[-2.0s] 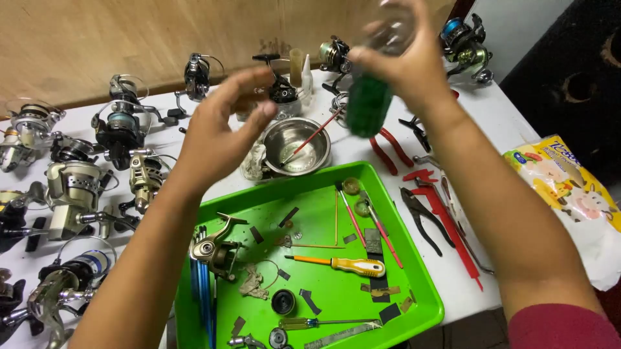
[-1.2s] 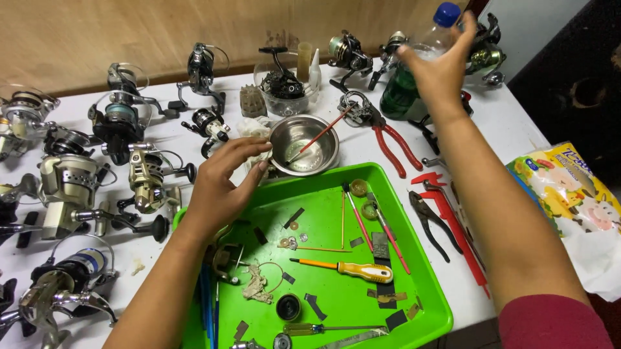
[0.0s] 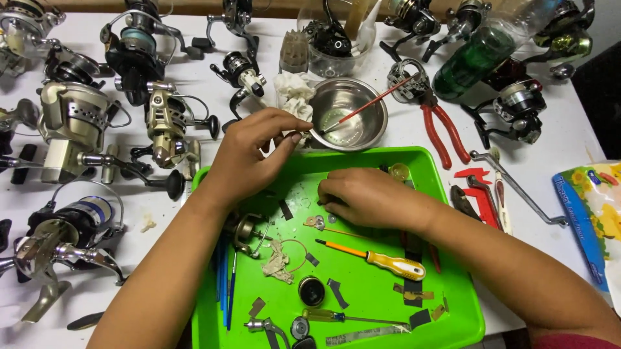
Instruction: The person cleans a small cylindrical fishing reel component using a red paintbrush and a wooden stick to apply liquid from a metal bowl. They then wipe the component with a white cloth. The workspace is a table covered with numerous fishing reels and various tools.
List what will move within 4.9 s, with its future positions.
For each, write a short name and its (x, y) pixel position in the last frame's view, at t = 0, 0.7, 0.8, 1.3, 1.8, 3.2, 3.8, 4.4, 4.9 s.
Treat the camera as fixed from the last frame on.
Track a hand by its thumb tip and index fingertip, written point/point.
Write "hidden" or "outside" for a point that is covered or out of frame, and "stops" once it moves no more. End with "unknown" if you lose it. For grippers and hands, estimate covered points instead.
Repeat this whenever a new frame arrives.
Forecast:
right hand: (329, 209)/(328, 202) (309, 221)/(310, 220) (310, 221)/(308, 221) (316, 227)/(312, 223) (342, 119)/(333, 105) (325, 225)/(321, 219) (331, 224)/(330, 220) (334, 226)/(335, 226) (340, 124)/(347, 121)

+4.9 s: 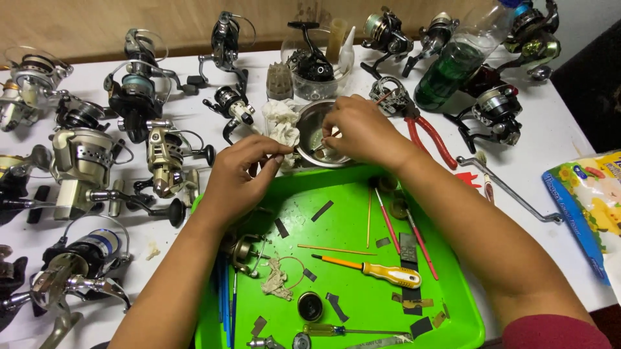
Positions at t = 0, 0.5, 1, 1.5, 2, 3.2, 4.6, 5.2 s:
black cylindrical reel spool: (310, 306) (310, 306) (310, 306) (310, 243) (330, 174) (310, 87) (308, 110) (307, 113)
red paintbrush: (347, 125) (347, 125) (347, 125) (347, 125) (347, 125) (342, 123) (334, 93) (397, 76)
left hand: (280, 156)/(290, 150) (280, 155)/(291, 149) (282, 156)/(291, 148) (280, 153)/(290, 146) (322, 211)/(322, 164) (316, 109)/(307, 76) (307, 126)/(308, 103) (307, 128)/(308, 97)
right hand: (328, 142)/(333, 139) (340, 108)/(341, 99) (329, 328)/(305, 288) (312, 266)/(306, 236) (332, 189)/(336, 160) (356, 117)/(351, 111) (329, 120)/(328, 107) (363, 87)/(367, 81)

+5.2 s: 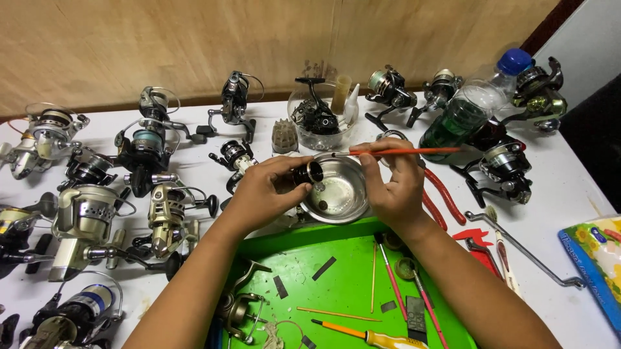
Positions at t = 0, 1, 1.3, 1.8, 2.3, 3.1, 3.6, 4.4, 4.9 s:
red paintbrush: (396, 151) (372, 169) (376, 160) (387, 160) (391, 156) (388, 183) (376, 184) (389, 175) (385, 171)
left hand: (307, 188)/(309, 158) (304, 188)/(310, 160) (306, 186)/(309, 158) (312, 180)/(319, 159) (302, 177)/(320, 159) (307, 184)/(314, 157) stops
right hand: (363, 153)/(368, 148) (333, 175)/(340, 173) (338, 170)/(345, 166) (346, 164)/(353, 161) (358, 162)/(368, 159) (341, 180)/(351, 179) (334, 176)/(342, 178) (342, 169)/(349, 171) (343, 173)/(350, 171)

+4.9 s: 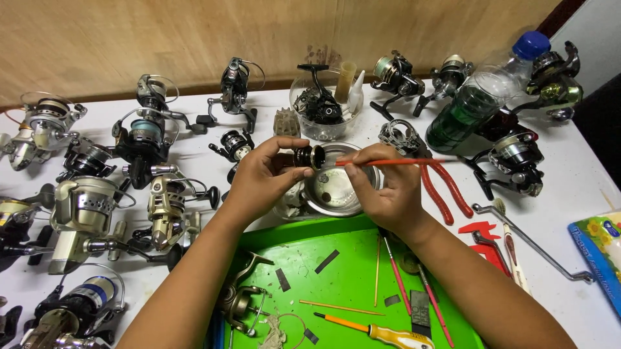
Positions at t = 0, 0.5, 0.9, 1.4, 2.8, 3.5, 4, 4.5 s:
black cylindrical reel spool: (310, 157) (315, 159) (316, 164) (317, 161) (318, 176) stops
red paintbrush: (390, 162) (390, 170) (399, 168) (416, 146) (355, 144) (397, 152) (377, 174) (373, 178)
left hand: (308, 176)/(304, 146) (308, 164)/(315, 146) (300, 160)/(321, 156) (312, 171)/(317, 148) (323, 196)/(318, 148) stops
right hand: (346, 164)/(354, 163) (345, 159)/(353, 161) (349, 165)/(357, 164) (369, 154)/(379, 152) (340, 163)/(340, 158) (364, 154)/(366, 149) (335, 172)/(339, 174) (332, 174)/(338, 177)

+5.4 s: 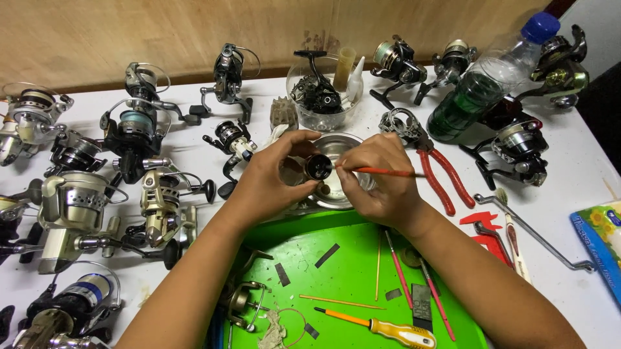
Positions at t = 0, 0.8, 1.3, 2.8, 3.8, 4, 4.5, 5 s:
black cylindrical reel spool: (317, 167) (318, 169) (318, 165) (296, 144) (301, 149) stops
red paintbrush: (376, 171) (372, 169) (374, 178) (371, 243) (368, 163) stops
pink paintbrush: (400, 269) (400, 269) (400, 269) (400, 269) (400, 269) (400, 269) (391, 253) (399, 237)
left hand: (315, 185)/(318, 134) (316, 183)/(321, 139) (321, 185)/(318, 136) (297, 153)/(298, 132) (300, 157)/(305, 135) stops
right hand: (335, 166)/(343, 169) (335, 165)/(341, 168) (331, 165)/(336, 168) (364, 226)/(358, 222) (433, 150)/(438, 136) (409, 228)/(408, 222) (400, 278)/(420, 300) (408, 248)/(426, 262)

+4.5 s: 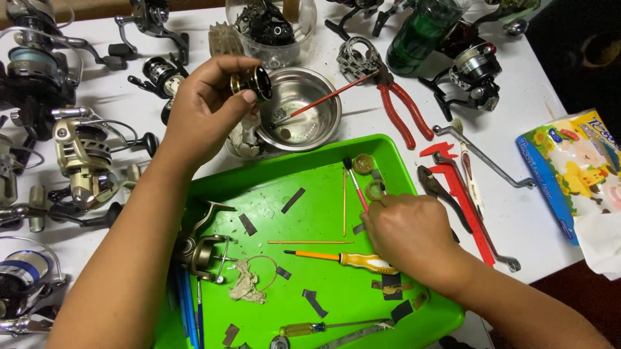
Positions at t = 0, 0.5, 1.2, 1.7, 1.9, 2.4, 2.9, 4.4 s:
black cylindrical reel spool: (252, 83) (252, 83) (252, 81) (254, 84) (245, 77) (237, 72) (248, 88) (272, 111)
pink paintbrush: (357, 190) (362, 168) (313, 90) stops
thin wooden stick: (310, 241) (310, 241) (310, 241) (307, 243) (307, 234) (311, 81) (302, 120) (339, 78)
left hand: (251, 93)/(257, 66) (251, 92)/(256, 66) (249, 90)/(253, 63) (247, 92)/(255, 69) (236, 83)/(241, 58) (227, 77)/(234, 56) (237, 90)/(246, 70) (280, 134)/(274, 95)
right hand: (366, 214)/(386, 231) (372, 181)/(390, 192) (343, 178)/(351, 179) (350, 232)/(349, 247) (336, 226)/(341, 239) (301, 106)/(297, 97) (290, 130)/(286, 128) (295, 102)/(297, 93)

